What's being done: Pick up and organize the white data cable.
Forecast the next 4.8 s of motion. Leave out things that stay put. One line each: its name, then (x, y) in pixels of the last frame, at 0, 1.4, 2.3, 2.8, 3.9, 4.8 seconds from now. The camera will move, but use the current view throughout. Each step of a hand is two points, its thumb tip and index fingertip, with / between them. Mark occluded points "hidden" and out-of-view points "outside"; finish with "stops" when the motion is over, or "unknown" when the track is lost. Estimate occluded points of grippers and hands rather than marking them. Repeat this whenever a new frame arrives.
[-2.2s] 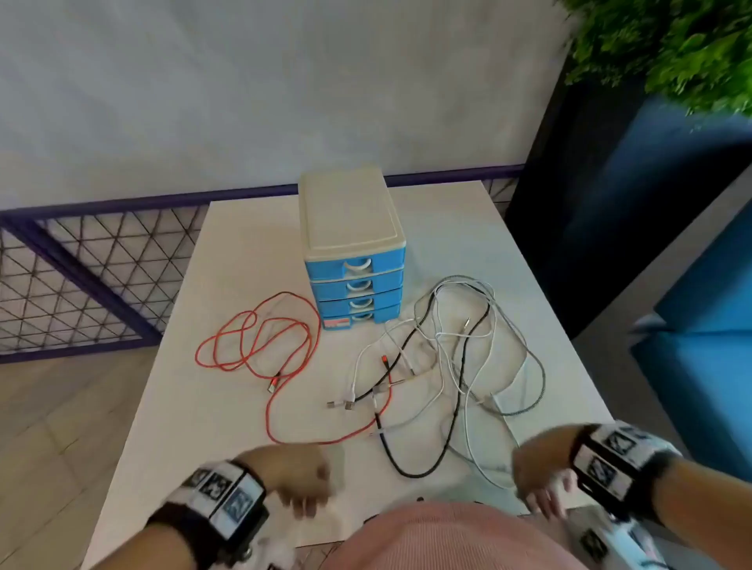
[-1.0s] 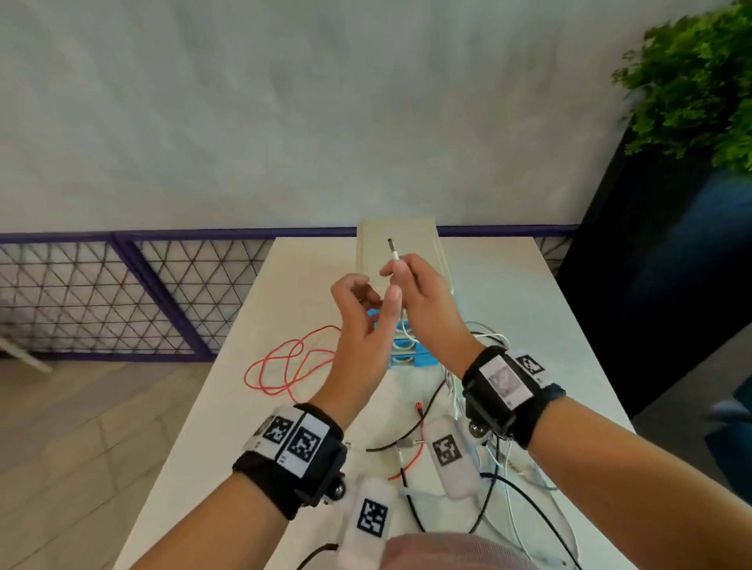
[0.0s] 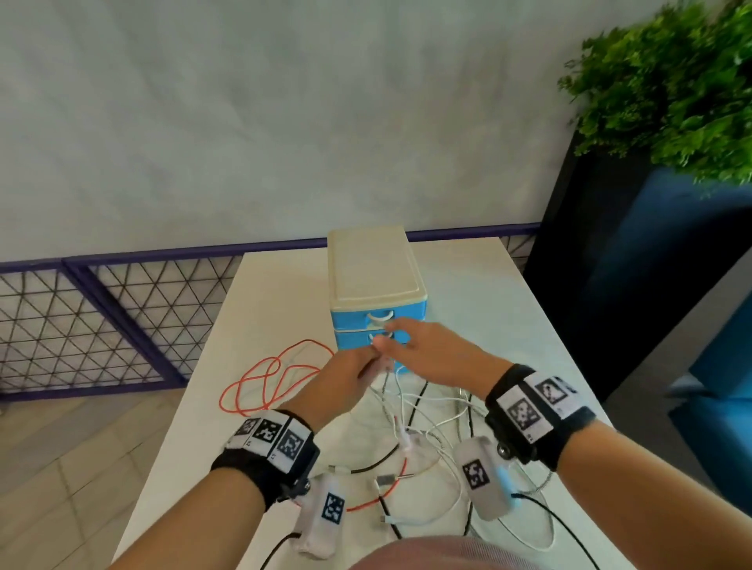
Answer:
white data cable: (396, 382) (394, 367) (399, 348) (396, 350) (380, 375) (316, 303)
left hand: (382, 358)/(388, 371) (380, 370)/(380, 383) (376, 364)/(376, 378) (374, 371)/(375, 387) (371, 388)/(359, 333) (240, 258)/(232, 238)
right hand: (375, 338)/(383, 345) (392, 338)/(415, 346) (381, 369)/(374, 340) (388, 346)/(394, 356) (390, 341)/(379, 353) (389, 301)/(386, 327)

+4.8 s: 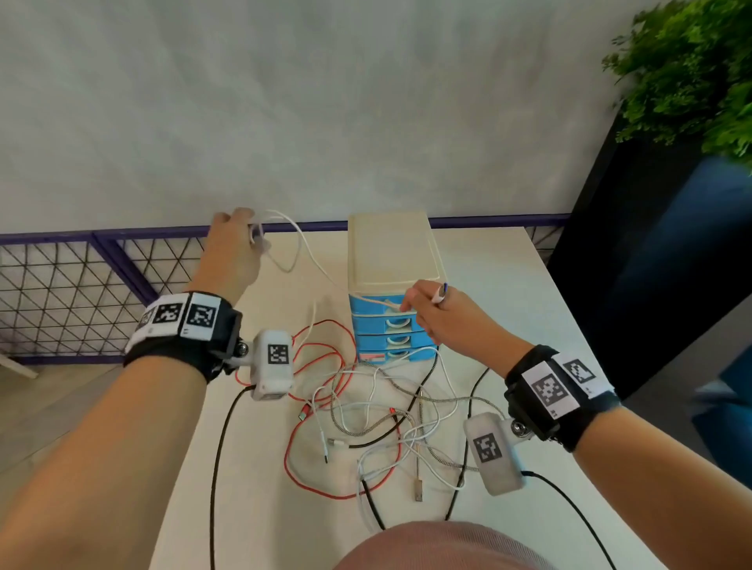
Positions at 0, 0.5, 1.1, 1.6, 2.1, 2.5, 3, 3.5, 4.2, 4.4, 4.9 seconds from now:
white data cable: (335, 286) (365, 359) (414, 357) (413, 357) (415, 306) (452, 314) (404, 331) (430, 284) (412, 261) (426, 272) (421, 284)
white data cable: (405, 429) (400, 427) (379, 365) (397, 374) (411, 374) (431, 342) (421, 386) (460, 371) (452, 370) (448, 373) (446, 363)
black data cable: (463, 452) (463, 452) (463, 452) (463, 452) (463, 452) (463, 452) (463, 452) (463, 452) (463, 452) (463, 452) (421, 425)
left hand: (261, 237)/(253, 216) (306, 429)/(321, 427) (356, 289)/(363, 301) (400, 276)/(399, 281) (413, 311)/(407, 348) (379, 384)/(366, 403) (398, 320)/(402, 341) (387, 362)/(384, 380) (405, 278)/(411, 302) (414, 259)/(424, 284) (429, 402)/(416, 389)
right hand: (410, 288)/(405, 314) (393, 334)/(384, 339) (408, 270)/(391, 276) (398, 272)/(377, 286) (457, 225)/(444, 251) (539, 185)/(522, 208) (396, 328)/(422, 348) (462, 248)/(483, 273) (432, 276)/(438, 304) (405, 325)/(413, 335) (421, 292)/(429, 319)

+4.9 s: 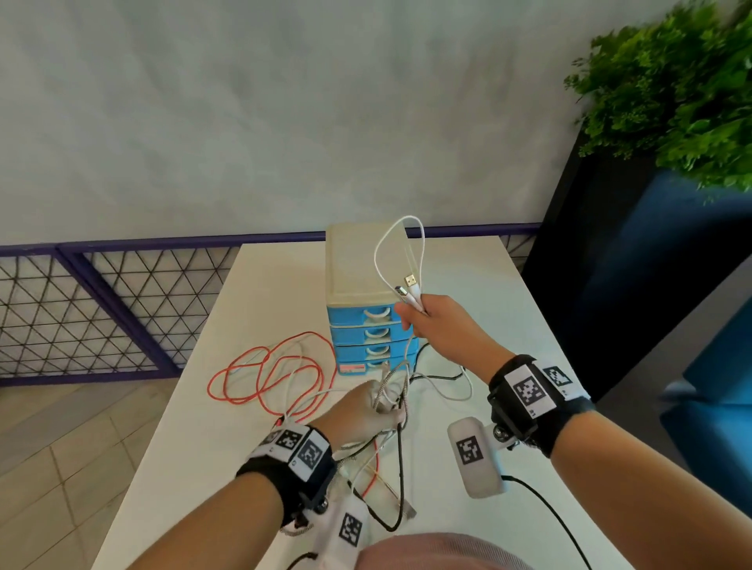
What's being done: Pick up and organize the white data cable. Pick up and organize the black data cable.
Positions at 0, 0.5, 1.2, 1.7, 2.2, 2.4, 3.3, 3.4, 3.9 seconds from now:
white data cable: (397, 294) (413, 270) (384, 313) (411, 334) (384, 341) (375, 355) (379, 347) (380, 344) (379, 339)
white data cable: (417, 374) (417, 366) (402, 375) (405, 394) (402, 388) (394, 392) stops
black data cable: (399, 435) (381, 407) (396, 405) (393, 414) (400, 411) (394, 409) (402, 408) stops
silver braided data cable: hidden hidden (289, 555) outside (280, 569) (273, 567) (283, 569) outside hidden
left hand: (408, 411)/(395, 399) (369, 417)/(368, 430) (370, 392)/(375, 382) (353, 404)/(350, 408) (356, 388)/(363, 393) (350, 393)/(366, 393) (334, 388)/(348, 392) (337, 389)/(351, 387) (348, 404)/(380, 363)
right hand: (397, 302)/(405, 329) (423, 286)/(434, 308) (411, 322)/(431, 341) (454, 344)/(468, 359) (413, 361)/(431, 371) (411, 377)/(412, 367) (406, 350)/(415, 375) (410, 346)/(411, 368) (405, 341)/(402, 361)

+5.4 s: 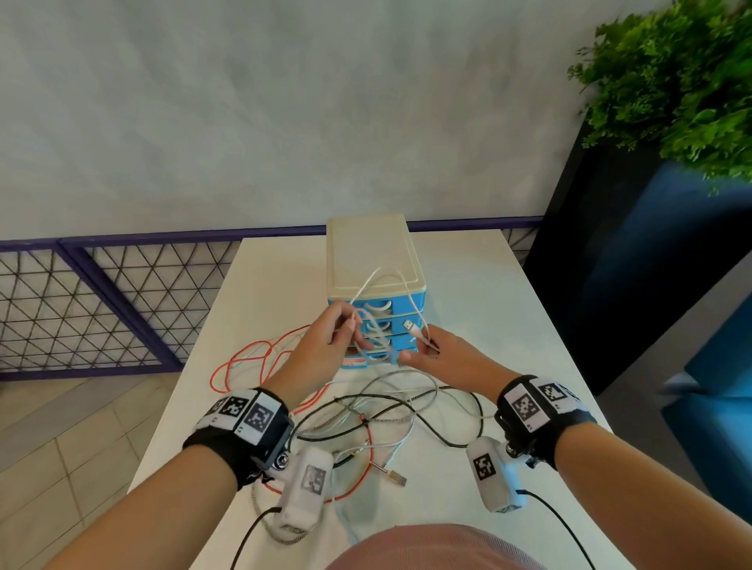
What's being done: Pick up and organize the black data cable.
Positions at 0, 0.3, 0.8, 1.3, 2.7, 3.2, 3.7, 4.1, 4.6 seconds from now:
white data cable: (369, 311) (376, 280) (384, 351) (370, 352) (389, 320) (364, 263) (367, 237) (316, 265) (385, 365)
white data cable: (399, 374) (406, 367) (402, 380) (428, 357) (413, 331) (395, 301) (403, 266) (361, 309) (398, 383)
black data cable: (399, 401) (399, 401) (399, 401) (399, 401) (399, 401) (399, 401) (399, 401) (399, 401) (351, 397)
left hand: (350, 318)/(359, 326) (318, 329)/(331, 332) (374, 314)/(386, 315) (337, 296)/(342, 315) (331, 316)/(319, 341) (316, 303)/(309, 326) (267, 367)/(267, 383) (223, 265)/(221, 275) (312, 396)/(303, 404)
right hand: (398, 355)/(424, 355) (423, 335)/(442, 352) (374, 346)/(393, 375) (432, 272)/(428, 291) (404, 236)/(417, 237) (392, 240)/(410, 264) (430, 188)/(443, 217) (347, 280)/(355, 235) (394, 270)/(382, 273)

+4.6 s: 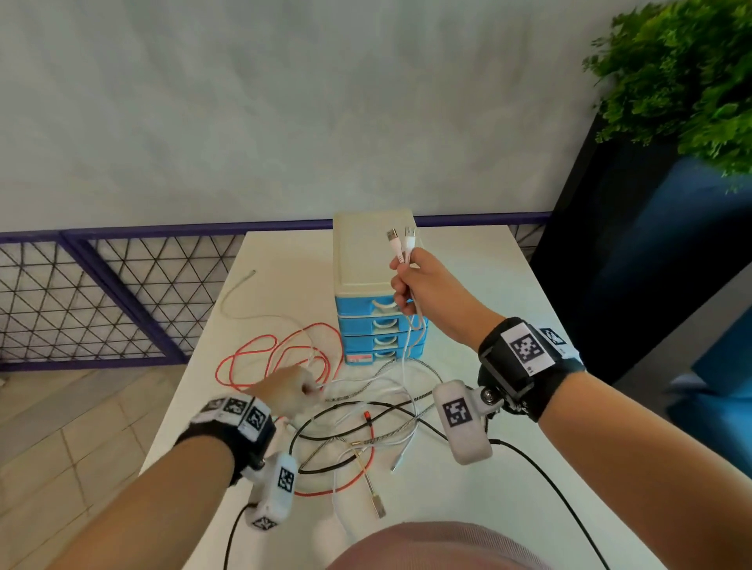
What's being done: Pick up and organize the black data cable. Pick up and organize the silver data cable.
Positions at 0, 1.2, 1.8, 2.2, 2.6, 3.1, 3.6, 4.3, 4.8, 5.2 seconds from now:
white data cable: (394, 364) (414, 345) (422, 299) (413, 305) (386, 302) (434, 234) (424, 201) (430, 240) (411, 217) (413, 229)
white data cable: (407, 382) (407, 386) (416, 311) (406, 329) (398, 320) (402, 276) (447, 225) (442, 270) (423, 259) (461, 271)
black data cable: (370, 405) (358, 401) (390, 371) (383, 345) (367, 385) (416, 281) (420, 143) (424, 162) (416, 149) (437, 219)
left hand: (318, 393)/(309, 401) (388, 266)/(393, 282) (415, 324)/(400, 334) (348, 360)/(342, 371) (395, 307)/(385, 316) (348, 343)/(340, 366) (378, 199)/(387, 224) (377, 225)/(391, 242) (354, 110)/(371, 138) (386, 191)/(393, 218)
right hand: (403, 267)/(391, 270) (418, 249)/(392, 263) (464, 184)/(454, 208) (493, 163)/(482, 205) (400, 307)/(414, 316) (508, 203)/(514, 206) (432, 290)/(432, 303) (371, 323)/(372, 322) (373, 388)/(396, 374) (427, 361)/(446, 358)

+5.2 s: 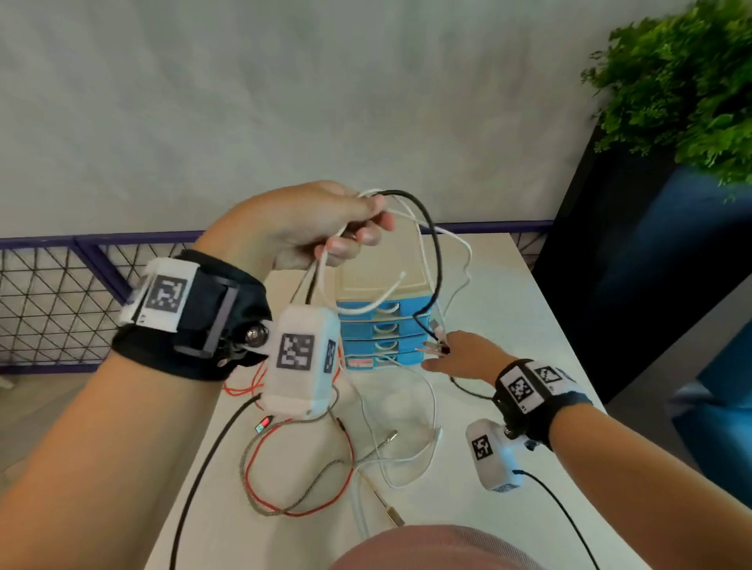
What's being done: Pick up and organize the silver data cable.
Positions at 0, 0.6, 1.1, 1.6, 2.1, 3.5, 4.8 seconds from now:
white data cable: (411, 235) (364, 318) (423, 392) (423, 380) (418, 373) (410, 382) (436, 381)
white data cable: (458, 276) (393, 335) (423, 427) (428, 424) (427, 397) (409, 423) (452, 407)
black data cable: (429, 223) (346, 332) (382, 427) (417, 407) (433, 397) (398, 408) (399, 406)
silver braided data cable: (327, 468) (327, 468) (327, 468) (381, 464) (403, 466) (355, 391) (417, 403)
left hand: (383, 198)/(390, 223) (267, 267)/(262, 277) (310, 350)/(303, 356) (405, 415)/(405, 411) (418, 427)/(408, 440) (396, 280)/(402, 300) (425, 462)/(431, 460)
right hand: (426, 365)/(444, 363) (461, 347)/(468, 355) (423, 336)/(429, 349) (423, 292)/(420, 298) (415, 295)/(411, 310) (417, 270)/(397, 284) (478, 288)/(472, 297)

